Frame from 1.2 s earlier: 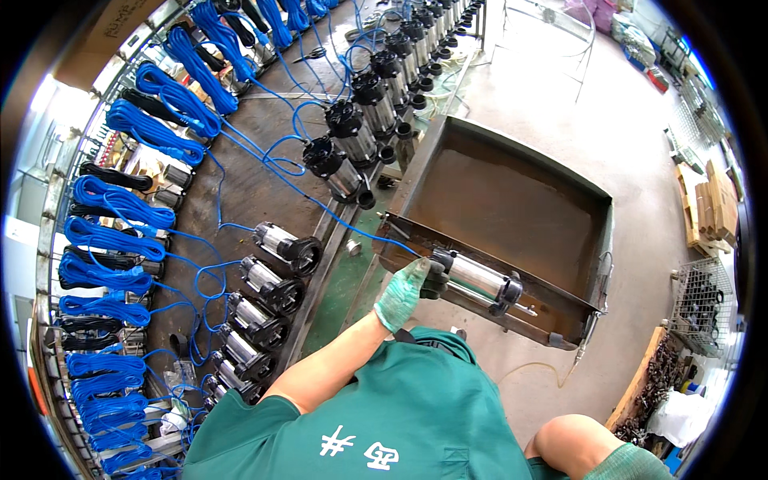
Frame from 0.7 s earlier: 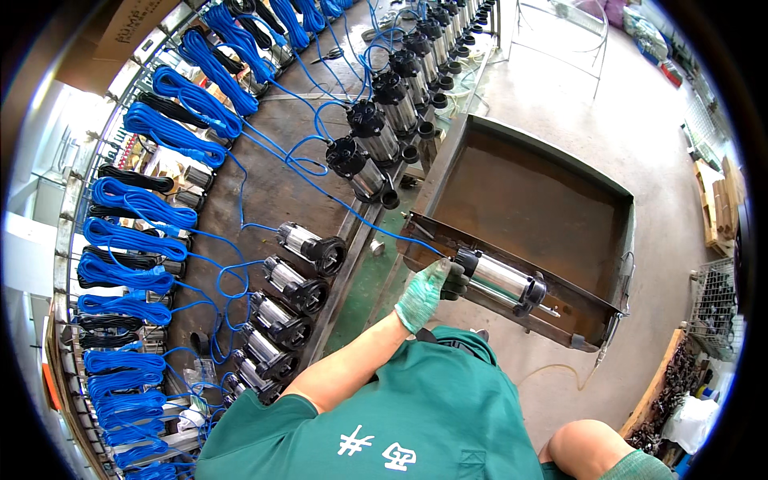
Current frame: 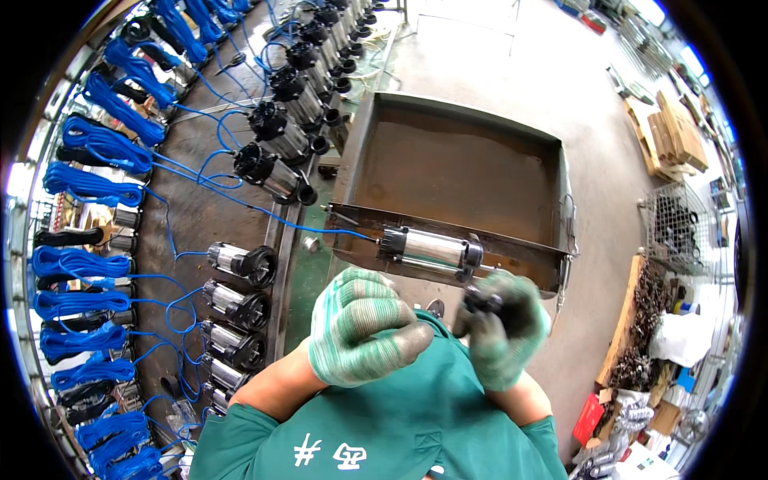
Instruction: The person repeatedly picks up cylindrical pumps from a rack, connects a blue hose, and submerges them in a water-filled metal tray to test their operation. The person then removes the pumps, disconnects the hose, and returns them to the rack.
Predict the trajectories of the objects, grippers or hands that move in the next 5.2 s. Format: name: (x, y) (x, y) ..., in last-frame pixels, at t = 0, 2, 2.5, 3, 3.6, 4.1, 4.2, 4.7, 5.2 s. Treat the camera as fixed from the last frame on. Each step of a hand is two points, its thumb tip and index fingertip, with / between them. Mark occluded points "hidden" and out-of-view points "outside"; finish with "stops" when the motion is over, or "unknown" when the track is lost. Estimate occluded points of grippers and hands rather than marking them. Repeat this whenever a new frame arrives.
metal air inflator gun with yellowish hose: (563, 283) (563, 283) (563, 283) (563, 283) (561, 278) (546, 279) (528, 287) (507, 288) (509, 288)
right hand: (473, 310)/(486, 298) (511, 290)/(499, 288) (512, 291)/(500, 288) (517, 297)/(510, 292) (549, 286)/(561, 287) (535, 260)/(536, 256) (518, 268)/(517, 267) (505, 268)/(500, 268) (506, 267)/(502, 266)

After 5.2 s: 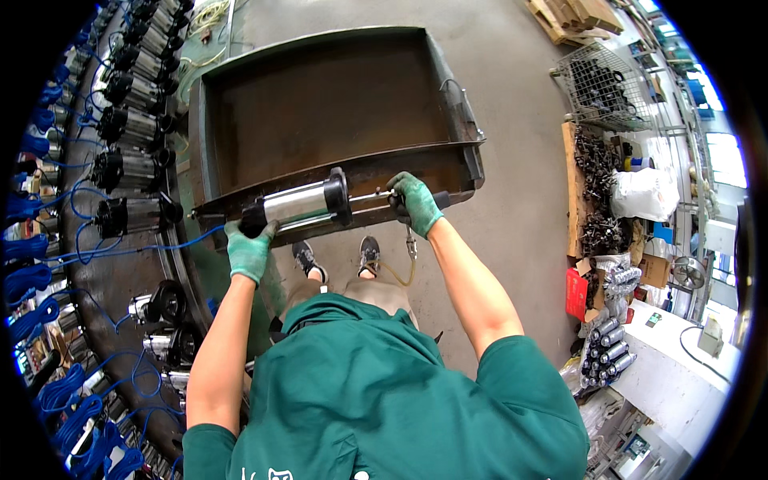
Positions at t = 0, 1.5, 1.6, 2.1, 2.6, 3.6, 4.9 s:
steel cylindrical pump with black ends and blue cable: (295, 205) (302, 207) (307, 204) (317, 205) (322, 205) (315, 205) (314, 205)
metal air inflator gun with yellowish hose: (402, 210) (466, 177) stops
metal T-handle tube: (209, 216) (209, 216) (209, 216) (221, 213) (215, 225) (237, 227) (238, 231)
left hand: (275, 226)/(243, 221) (283, 221)/(256, 217) (268, 218)/(248, 219) (204, 208)/(208, 210) (208, 223)/(209, 225) (236, 238)/(235, 218) (230, 235)/(244, 230)
right hand: (398, 186)/(393, 186) (380, 180)/(380, 172) (365, 169)/(366, 159) (349, 175)/(344, 168) (351, 176)/(346, 169) (346, 176)/(343, 171) (344, 175)/(343, 172)

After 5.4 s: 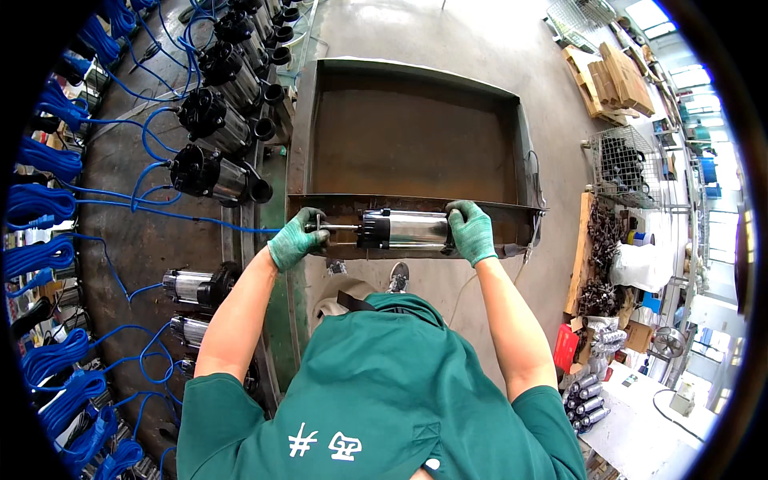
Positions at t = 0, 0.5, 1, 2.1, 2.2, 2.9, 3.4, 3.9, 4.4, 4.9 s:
left hand: (327, 230)/(324, 217) (321, 232)/(325, 219) (325, 232)/(329, 226) (322, 215)/(332, 220) (323, 219)/(331, 219) (321, 238)/(327, 216) (328, 229)/(334, 216) (324, 234)/(329, 219) (324, 224)/(334, 213) (326, 233)/(326, 227)

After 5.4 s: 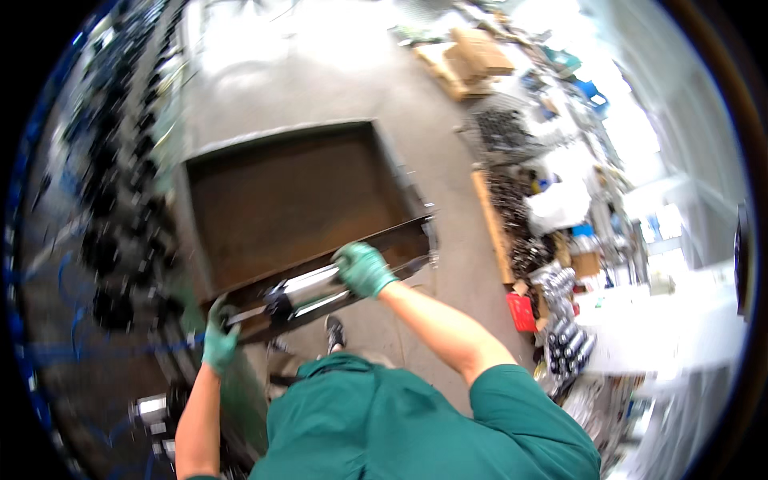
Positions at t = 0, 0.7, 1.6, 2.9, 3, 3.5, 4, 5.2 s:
steel cylindrical pump with black ends and blue cable: (310, 287) (310, 291) (312, 293) (315, 291) (314, 291) (314, 290) (315, 291) (329, 292)
metal air inflator gun with yellowish hose: (431, 242) (431, 242) (431, 242) (431, 242) (431, 242) (431, 242) (431, 242) (294, 331)
left hand: (238, 324)/(227, 295) (233, 319)/(227, 315) (243, 328)/(231, 326) (235, 325)/(228, 314) (235, 324)/(227, 322) (229, 321)/(230, 320) (230, 323)/(230, 316) (278, 316)/(273, 299)
right hand: (342, 260)/(340, 261) (335, 269)/(332, 264) (344, 267)/(339, 262) (337, 267)/(334, 263) (336, 267)/(333, 263) (335, 268)/(333, 264) (333, 268)/(332, 262) (315, 349)/(303, 333)

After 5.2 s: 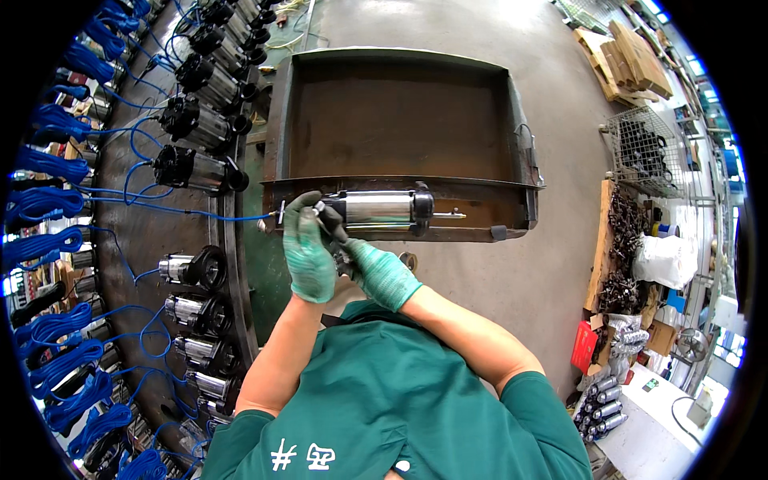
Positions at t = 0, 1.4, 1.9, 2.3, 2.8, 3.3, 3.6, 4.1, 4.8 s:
steel cylindrical pump with black ends and blue cable: (377, 210) (375, 214) (376, 214) (372, 212) (377, 210) (377, 210) (377, 210) (384, 212) (408, 145)
metal air inflator gun with yellowish hose: (334, 240) (269, 230) (271, 230) (255, 224) (481, 229) (532, 219) (528, 205) stops
metal T-handle tube: (284, 212) (284, 212) (284, 212) (284, 212) (284, 212) (284, 212) (284, 212) (284, 212) (350, 144)
left hand: (310, 213)/(315, 196) (272, 202)/(280, 216) (274, 203)/(280, 216) (247, 201)/(256, 203) (370, 183)/(400, 182) (262, 257)/(264, 253) (248, 240)/(242, 229) (255, 238)/(250, 233) (301, 173)/(300, 169)
right hand: (349, 268)/(344, 247) (417, 194)/(408, 184) (416, 194)/(407, 185) (404, 200)/(401, 186) (480, 259)/(488, 251) (526, 239)/(530, 235) (472, 215)/(479, 195) (429, 200)/(426, 195) (439, 137)/(442, 128)

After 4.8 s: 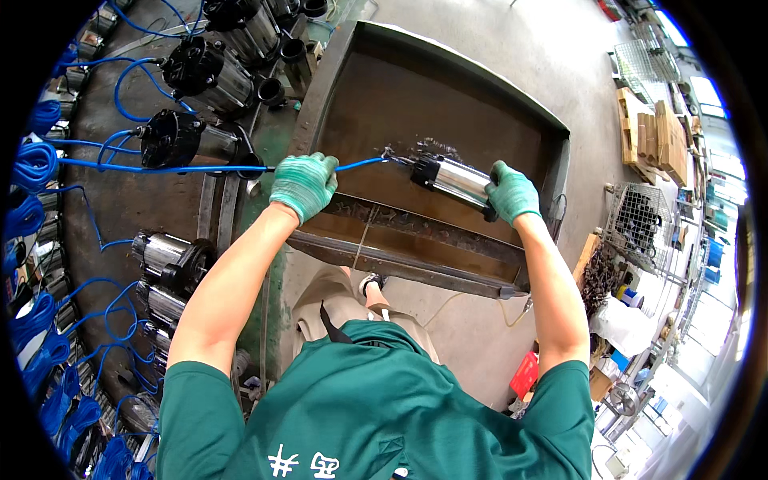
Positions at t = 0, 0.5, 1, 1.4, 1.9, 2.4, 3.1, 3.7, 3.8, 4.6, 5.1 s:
steel cylindrical pump with black ends and blue cable: (457, 182) (430, 165) stops
metal T-handle tube: (398, 160) (371, 146) stops
left hand: (331, 175)/(331, 168) (328, 163)/(322, 166) (326, 159)/(316, 163) unknown
right hand: (491, 185)/(496, 176) (460, 169)/(466, 156) (507, 207)/(511, 207) (528, 211)/(525, 221) (522, 213)/(523, 223) stops

